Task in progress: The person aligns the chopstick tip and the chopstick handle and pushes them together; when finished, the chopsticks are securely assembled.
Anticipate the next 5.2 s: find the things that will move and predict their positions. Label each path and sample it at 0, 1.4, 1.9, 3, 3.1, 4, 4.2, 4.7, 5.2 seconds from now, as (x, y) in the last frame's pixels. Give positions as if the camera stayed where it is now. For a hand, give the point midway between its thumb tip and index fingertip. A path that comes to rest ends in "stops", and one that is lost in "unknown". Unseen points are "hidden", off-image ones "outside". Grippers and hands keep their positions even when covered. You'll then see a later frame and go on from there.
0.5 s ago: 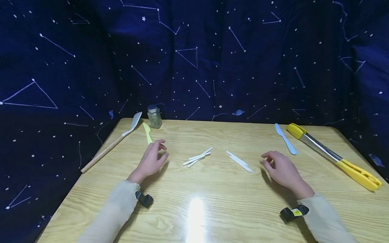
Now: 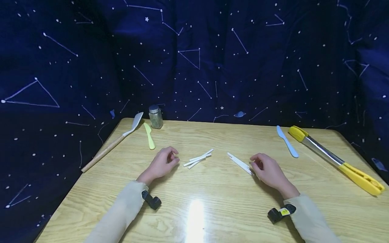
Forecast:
white chopstick handle: (194, 161) (194, 158) (196, 156) (209, 159) (210, 160) (214, 163) stops
white chopstick tip: (239, 161) (237, 158) (240, 151) (242, 158) stops
left hand: (183, 156) (191, 161) (192, 158) (203, 163) (204, 164) (207, 166) stops
right hand: (255, 161) (245, 162) (248, 155) (239, 159) stops

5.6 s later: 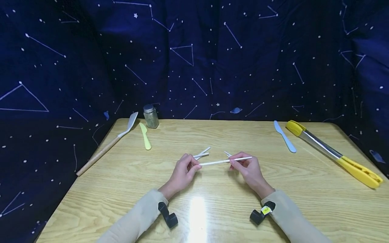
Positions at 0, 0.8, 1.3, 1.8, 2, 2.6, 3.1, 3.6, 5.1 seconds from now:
white chopstick handle: (211, 163) (214, 175) (217, 186) (216, 192) (216, 193) (213, 187) (192, 166) (175, 157) (159, 156)
white chopstick tip: (238, 159) (236, 155) (228, 159) (224, 162) (224, 163) (219, 157) (191, 139) (172, 133) (162, 138)
left hand: (204, 165) (215, 179) (223, 179) (224, 182) (224, 183) (220, 178) (198, 158) (180, 149) (166, 149)
right hand: (234, 161) (235, 155) (227, 162) (223, 165) (222, 166) (229, 161) (240, 155) (243, 155) (244, 162)

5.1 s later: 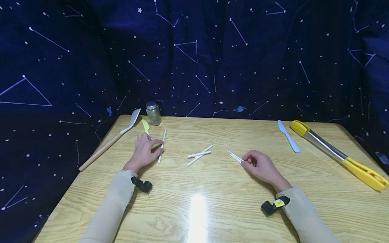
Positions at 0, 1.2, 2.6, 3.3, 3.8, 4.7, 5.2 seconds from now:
white chopstick handle: (199, 155) (199, 155) (199, 154) (199, 150) (201, 149) (212, 159) (216, 161)
white chopstick tip: (238, 157) (238, 157) (241, 151) (247, 147) (252, 149) (251, 156) (244, 159)
left hand: (168, 146) (176, 147) (196, 156) (195, 152) (197, 153) (206, 160) (209, 164)
right hand: (246, 161) (246, 162) (249, 155) (252, 153) (254, 153) (251, 155) (243, 159)

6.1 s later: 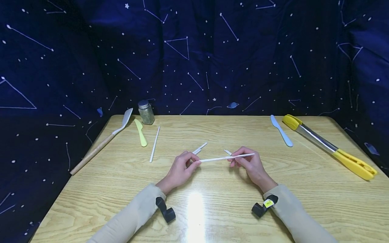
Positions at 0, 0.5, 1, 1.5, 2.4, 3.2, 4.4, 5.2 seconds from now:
white chopstick handle: (211, 159) (212, 160) (211, 160) (213, 161) (212, 179) (214, 190) (198, 172) (178, 156)
white chopstick tip: (239, 156) (239, 156) (238, 156) (239, 154) (231, 156) (225, 159) (201, 143) (185, 133)
left hand: (204, 162) (204, 162) (204, 164) (206, 166) (218, 172) (223, 182) (205, 163) (186, 150)
right hand: (237, 156) (237, 157) (235, 157) (235, 156) (230, 162) (225, 167) (238, 154) (242, 156)

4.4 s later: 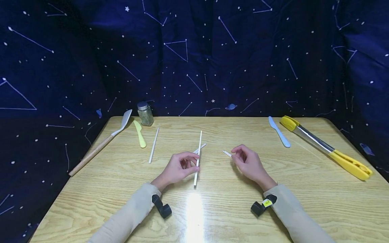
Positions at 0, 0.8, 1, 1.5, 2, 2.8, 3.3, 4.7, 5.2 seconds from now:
white chopstick handle: (197, 173) (177, 157) (176, 158) (171, 160) (164, 158) (156, 156) stops
white chopstick tip: (200, 144) (184, 134) (182, 138) (178, 142) (170, 139) (160, 137) (158, 136) stops
white chopstick tip: (229, 154) (229, 154) (229, 154) (229, 154) (229, 154) (229, 154) (229, 154) (237, 151) (236, 152)
left hand: (204, 163) (185, 151) (183, 153) (179, 154) (170, 153) (164, 150) (162, 149) (163, 146) (175, 150)

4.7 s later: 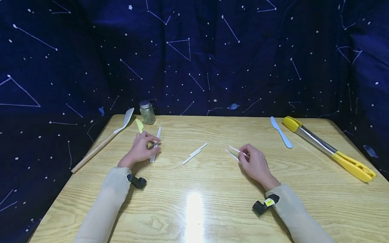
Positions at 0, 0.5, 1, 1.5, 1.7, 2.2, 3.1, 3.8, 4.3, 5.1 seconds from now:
white chopstick handle: (191, 157) (191, 157) (191, 157) (192, 157) (194, 158) (199, 157) (204, 156) (207, 158) (208, 159) (209, 160)
white chopstick tip: (239, 151) (238, 152) (238, 153) (238, 153) (238, 153) (241, 147) (251, 144) (241, 150) (236, 152) (234, 153)
left hand: (165, 145) (177, 149) (188, 159) (190, 163) (190, 163) (194, 161) (198, 160) (201, 162) stops
right hand: (243, 152) (243, 153) (243, 154) (242, 154) (242, 154) (246, 149) (251, 146) (243, 150) (239, 152) (238, 153)

